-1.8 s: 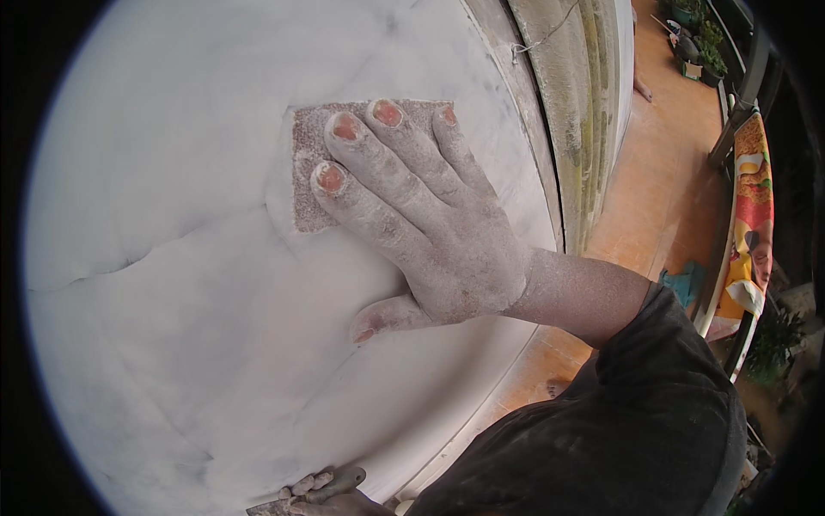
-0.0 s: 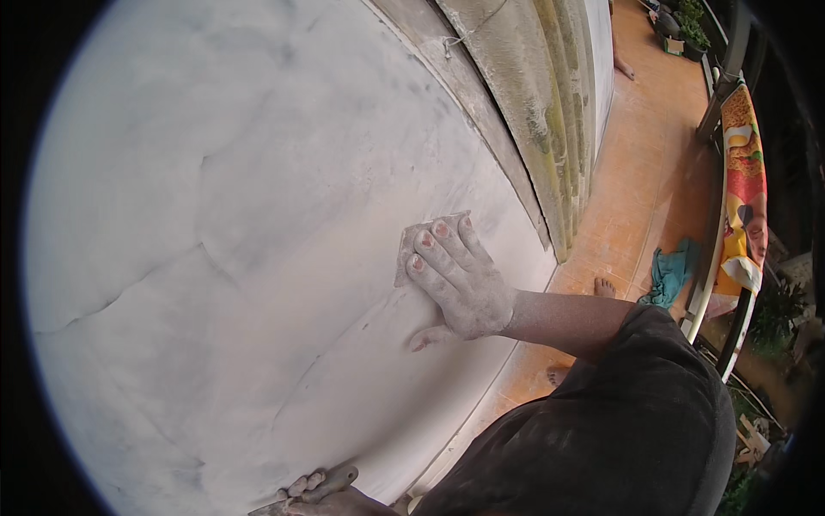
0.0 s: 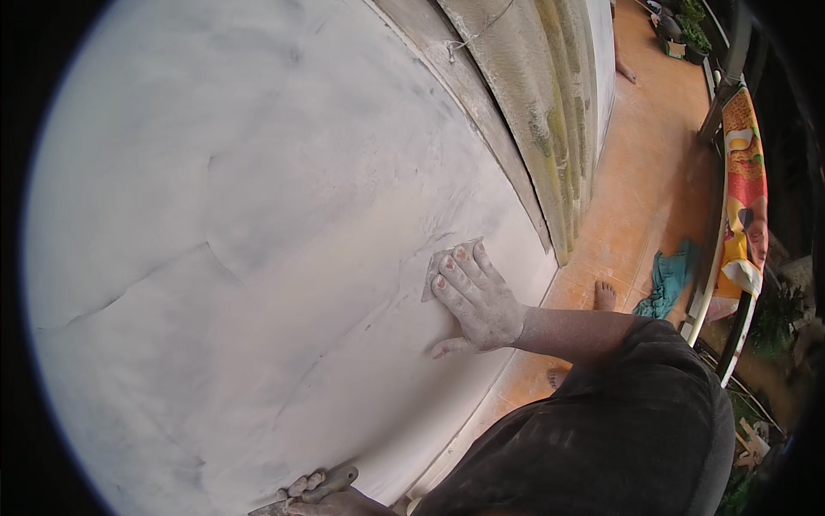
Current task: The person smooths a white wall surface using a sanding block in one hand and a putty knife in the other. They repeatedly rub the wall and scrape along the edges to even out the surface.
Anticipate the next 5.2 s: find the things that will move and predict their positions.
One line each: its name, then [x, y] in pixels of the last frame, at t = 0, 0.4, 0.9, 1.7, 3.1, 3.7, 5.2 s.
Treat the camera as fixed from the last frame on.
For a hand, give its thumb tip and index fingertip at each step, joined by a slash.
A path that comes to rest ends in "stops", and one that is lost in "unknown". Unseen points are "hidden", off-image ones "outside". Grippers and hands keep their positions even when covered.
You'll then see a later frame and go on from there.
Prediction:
folded piece of sandpaper: [451, 268] [425, 242] [460, 266] [442, 209] [523, 230] [510, 216] [443, 193]
metal putty knife: [297, 499] [296, 498] [296, 500] [300, 496] [307, 490] stops
left hand: [284, 508]/[279, 486] [283, 505]/[277, 483] [283, 503]/[278, 480] [280, 488]/[287, 471] [271, 484]/[282, 468] [270, 472]/[281, 456] [260, 481]/[273, 469]
right hand: [424, 357]/[413, 265] [411, 345]/[396, 247] [422, 353]/[415, 258] [428, 313]/[427, 216] [471, 291]/[515, 211] [451, 302]/[500, 211] [443, 288]/[453, 191]

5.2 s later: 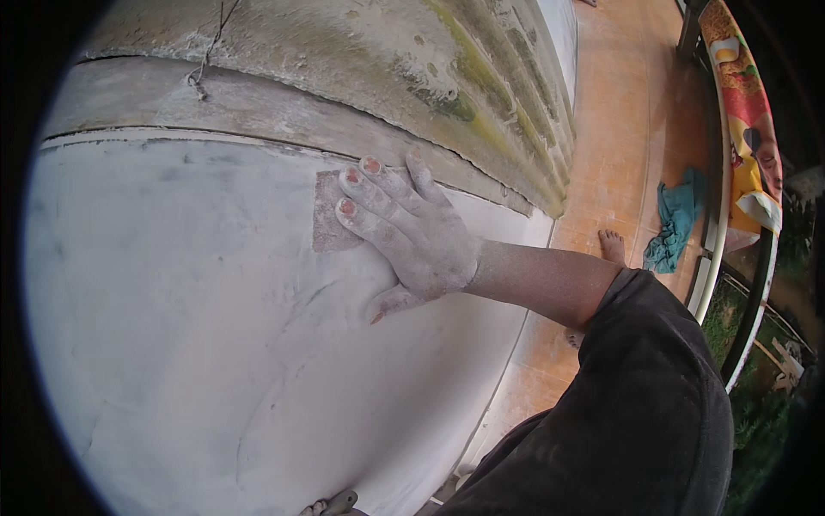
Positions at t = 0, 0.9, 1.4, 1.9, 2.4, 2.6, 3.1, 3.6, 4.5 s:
folded piece of sandpaper: [348, 209] [396, 218] [453, 216] [460, 229] [458, 217] [238, 154] [216, 157] [128, 159] [435, 244]
metal putty knife: [335, 507] [335, 501] [335, 501] [337, 500] [337, 499] [332, 503] [327, 506] [318, 514] [436, 425]
left hand: [288, 507]/[300, 492] [284, 495]/[295, 480] [284, 496]/[295, 480] [288, 499]/[299, 483] [291, 503]/[295, 485] [295, 514]/[288, 490] outside/[315, 506] outside/[300, 501] [442, 439]/[459, 412]
right hand: [383, 314]/[353, 208] [392, 330]/[390, 219] [401, 307]/[427, 195] [406, 316]/[440, 197] [392, 314]/[438, 187] [266, 379]/[211, 217] [279, 375]/[223, 202] [223, 377]/[127, 200] [440, 258]/[428, 233]

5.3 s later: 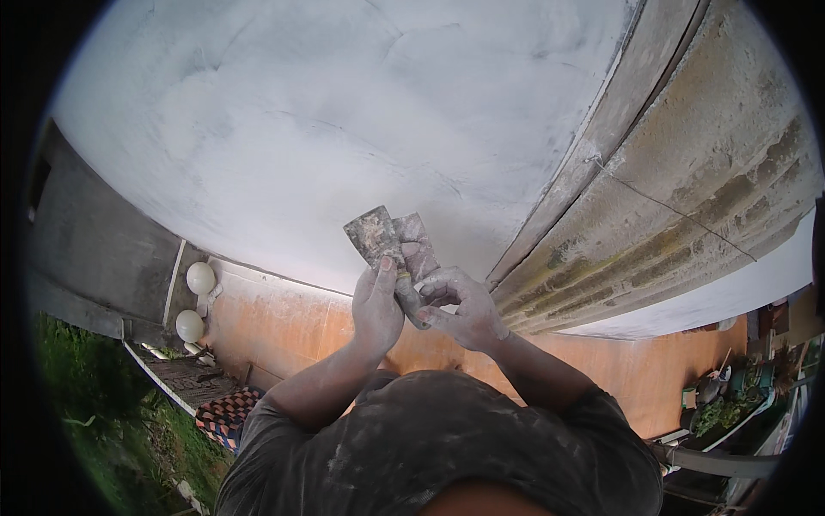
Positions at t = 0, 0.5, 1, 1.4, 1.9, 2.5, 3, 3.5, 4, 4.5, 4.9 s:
folded piece of sandpaper: [414, 243] [370, 275] [366, 299] [354, 320] [335, 325] [350, 360] [366, 413] [349, 396] [335, 337] [353, 281] [372, 246]
metal putty knife: [387, 255] [450, 262] [471, 320] [438, 405] [377, 284] [479, 298] [445, 332] [454, 338] [474, 330] [468, 318] [489, 287]
left hand: [382, 257]/[411, 251] [382, 284]/[378, 285] [381, 316]/[364, 288] [364, 328]/[360, 314] [345, 334]/[336, 325] [374, 364]/[377, 371] [355, 417]/[360, 411] [348, 405]/[345, 393] [331, 337]/[331, 335] [357, 288]/[353, 275] [378, 254]/[367, 258]
right hand: [424, 310]/[427, 280] [459, 307]/[461, 287] [482, 349]/[488, 344] [451, 399]/[451, 382] [379, 306]/[392, 305] [480, 321]/[484, 318] [454, 339]/[461, 333] [463, 352]/[467, 349] [481, 350]/[485, 346] [498, 336]/[487, 326] [524, 317]/[503, 285]

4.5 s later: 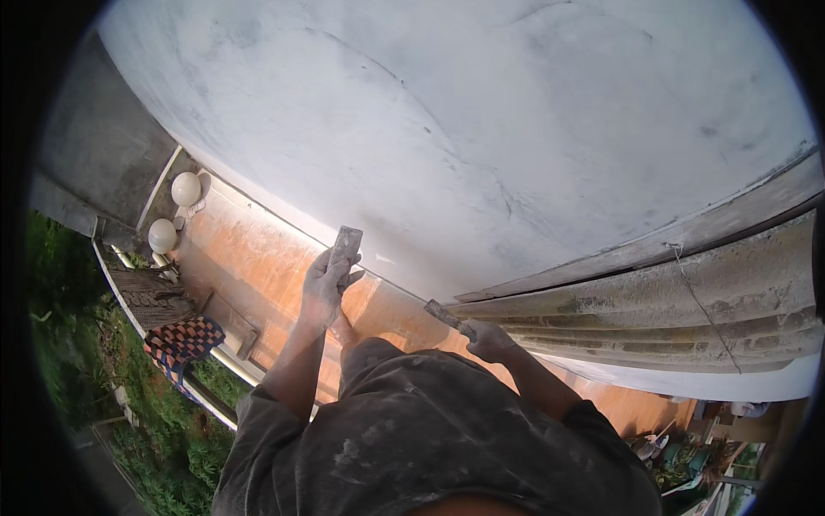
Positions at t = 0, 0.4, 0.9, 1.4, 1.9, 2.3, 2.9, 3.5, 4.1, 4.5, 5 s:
folded piece of sandpaper: [344, 250] [380, 226] hidden hidden hidden hidden hidden hidden outside [372, 34] outside
metal putty knife: [449, 319] [489, 305] [578, 292] [620, 235] [638, 229] [636, 234] [653, 239] [600, 203] [589, 199] [573, 192] [580, 196]
left hand: [347, 260]/[345, 243] [384, 237]/[371, 238] [525, 206]/[481, 157] [560, 231]/[523, 171] [565, 215]/[526, 149] [576, 205]/[549, 132] outside unknown
right hand: [473, 347]/[465, 332] [513, 347]/[504, 308] [557, 343]/[568, 290] [568, 297]/[620, 239] [585, 290]/[648, 236] [585, 287]/[640, 231] [592, 285]/[662, 236] [541, 253]/[607, 199] [527, 239]/[594, 186] [525, 234]/[583, 185] [526, 239]/[592, 190]

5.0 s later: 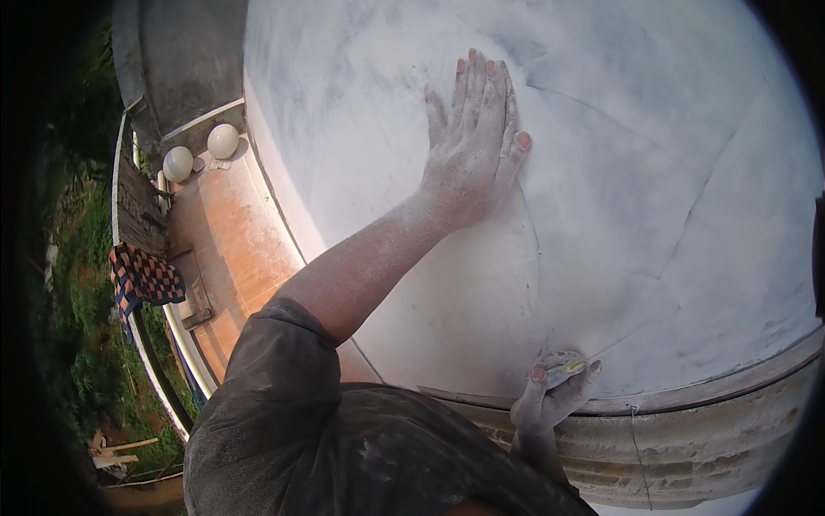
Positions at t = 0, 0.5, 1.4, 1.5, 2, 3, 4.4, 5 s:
folded piece of sandpaper: [500, 93] [509, 99] [514, 97] [522, 110] [550, 161] [530, 158] [503, 80] [509, 70]
metal putty knife: [586, 359] [580, 359] [543, 327] [543, 325] [548, 322] [547, 318] [522, 316] [505, 298]
left hand: [528, 159]/[500, 94] [529, 145]/[488, 81] [531, 135]/[508, 63] [509, 65]/[463, 16] [549, 153]/[529, 79] [528, 136]/[497, 69] [507, 85]/[475, 27] [508, 73]/[480, 20]
right hand: [537, 373]/[595, 357] [529, 365]/[579, 351] [518, 363]/[545, 348] [519, 361]/[545, 345] [522, 359]/[549, 345] [520, 359]/[548, 344] [510, 360]/[530, 336] [494, 344]/[511, 320]

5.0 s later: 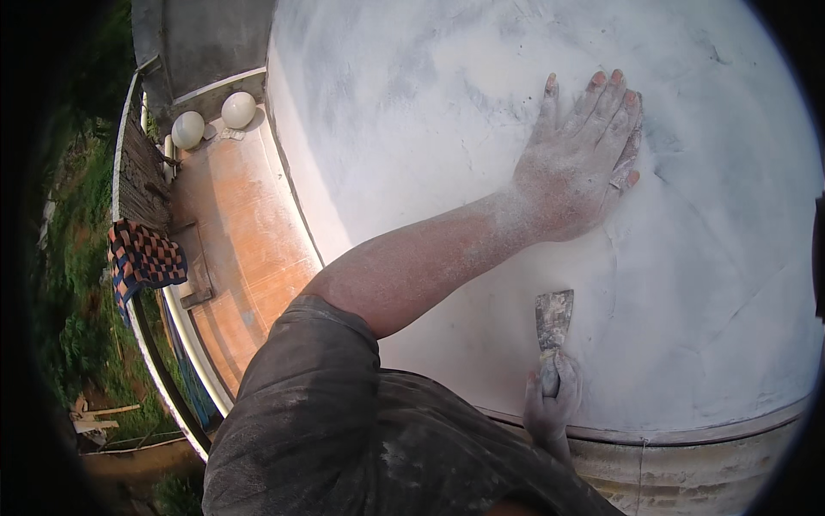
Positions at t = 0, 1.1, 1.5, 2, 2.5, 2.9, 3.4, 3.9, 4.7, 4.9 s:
folded piece of sandpaper: [625, 135] [488, 36] [502, 60] [519, 69] [531, 68] [541, 110] [446, 39] [526, 196] [578, 335] [566, 150]
metal putty knife: [553, 335] [560, 343] [560, 343] [560, 345] [559, 341] [557, 340] [554, 338] [551, 343] [565, 405] [566, 414]
left hand: [624, 139]/[607, 70] [534, 74]/[497, 24] [525, 85]/[495, 39] [531, 90]/[505, 37] [533, 83]/[515, 35] [529, 104]/[517, 51] [486, 79]/[457, 37] [517, 174]/[503, 118] [581, 316]/[586, 267] [583, 213]/[553, 150]
right hand: [536, 376]/[559, 358] [536, 374]/[559, 360] [540, 372]/[560, 360] [538, 374]/[557, 362] [541, 370]/[558, 355] [537, 373]/[556, 358] [537, 368]/[552, 355] [534, 370]/[552, 359] [538, 428]/[568, 419] [536, 435]/[570, 427]

